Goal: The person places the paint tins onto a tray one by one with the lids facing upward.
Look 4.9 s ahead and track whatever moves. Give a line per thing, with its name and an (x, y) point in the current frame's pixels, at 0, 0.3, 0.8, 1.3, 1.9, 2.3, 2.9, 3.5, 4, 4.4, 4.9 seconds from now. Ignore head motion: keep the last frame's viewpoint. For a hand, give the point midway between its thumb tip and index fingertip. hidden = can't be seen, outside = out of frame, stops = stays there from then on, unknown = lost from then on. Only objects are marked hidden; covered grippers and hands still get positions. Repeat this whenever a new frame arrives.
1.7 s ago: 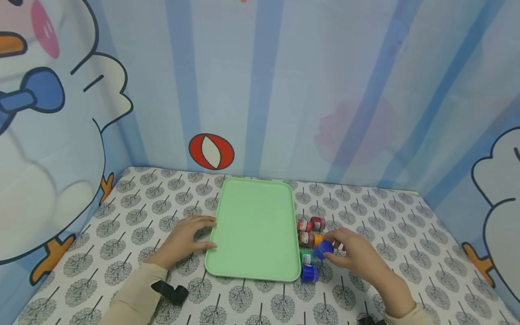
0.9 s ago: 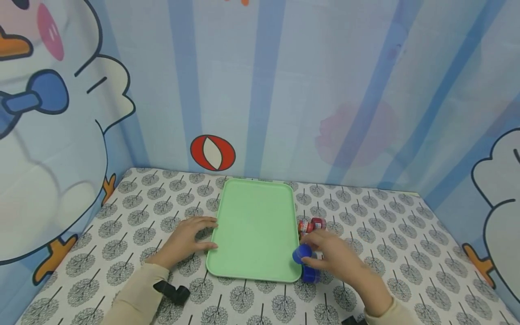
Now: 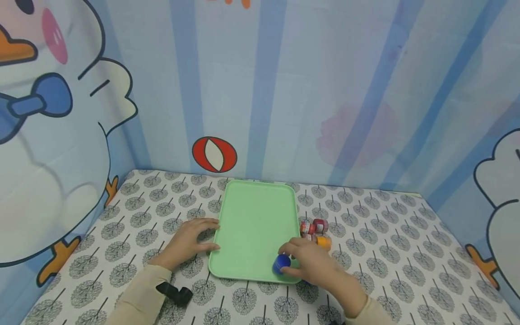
right hand: (278, 255) (274, 257) (272, 256) (277, 250) (293, 244) (308, 246) (314, 262) (312, 269) (311, 271) (313, 272) (314, 265)

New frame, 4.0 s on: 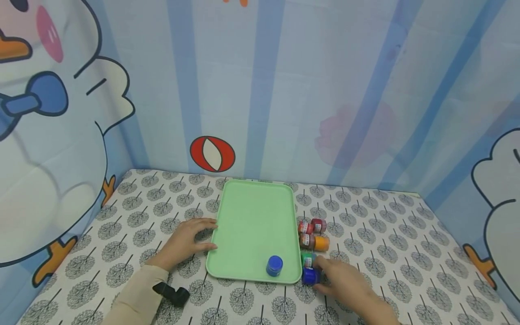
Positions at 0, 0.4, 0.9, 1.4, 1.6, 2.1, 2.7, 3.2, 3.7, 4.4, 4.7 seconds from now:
dark blue paint tin: (310, 276) (312, 276) (316, 272) (313, 263) (309, 260) (295, 251) (283, 248) (278, 248) stops
right hand: (309, 271) (311, 271) (311, 265) (307, 254) (303, 251) (292, 243) (281, 240) (274, 240) (274, 239) (286, 233) (293, 232)

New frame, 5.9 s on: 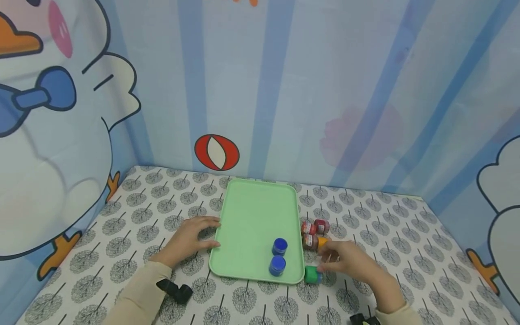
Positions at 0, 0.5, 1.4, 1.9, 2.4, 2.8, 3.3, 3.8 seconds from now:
green paint tin: (313, 275) (313, 273) (316, 270) (316, 267) (314, 261) (307, 249) (298, 237) (289, 233)
right hand: (311, 254) (311, 264) (314, 263) (313, 258) (310, 251) (303, 241) (294, 229) (285, 227)

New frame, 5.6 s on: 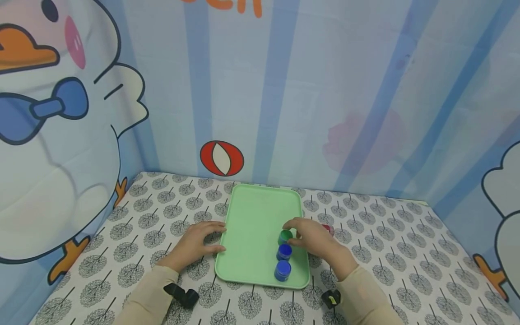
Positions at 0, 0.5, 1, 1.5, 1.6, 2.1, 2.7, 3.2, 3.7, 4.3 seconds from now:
right hand: (283, 230) (287, 227) (299, 226) (309, 231) (312, 232) (323, 236) (326, 242) (327, 244) (328, 241) (324, 236)

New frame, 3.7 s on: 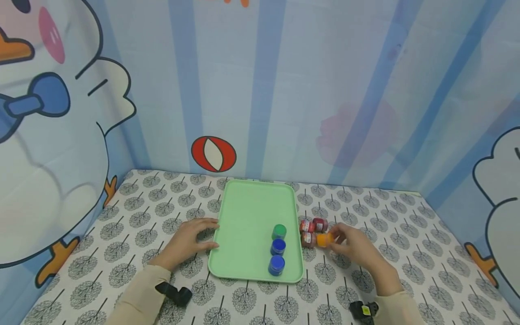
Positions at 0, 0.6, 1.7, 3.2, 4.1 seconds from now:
orange paint tin: (323, 240) (321, 238) (301, 253) (293, 266) (293, 266)
right hand: (322, 235) (318, 230) (298, 245) (288, 257) (303, 232)

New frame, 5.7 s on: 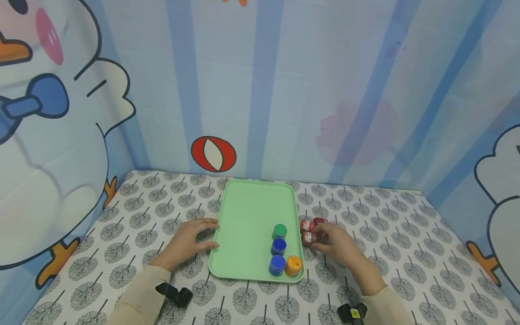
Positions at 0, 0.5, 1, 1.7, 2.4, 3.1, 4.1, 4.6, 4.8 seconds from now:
brown paint tin: (309, 238) (309, 239) (308, 238) (308, 237) (300, 242) (295, 247) stops
right hand: (307, 234) (308, 236) (307, 236) (304, 233) (295, 236) (291, 241) (290, 240) (294, 235) (299, 230)

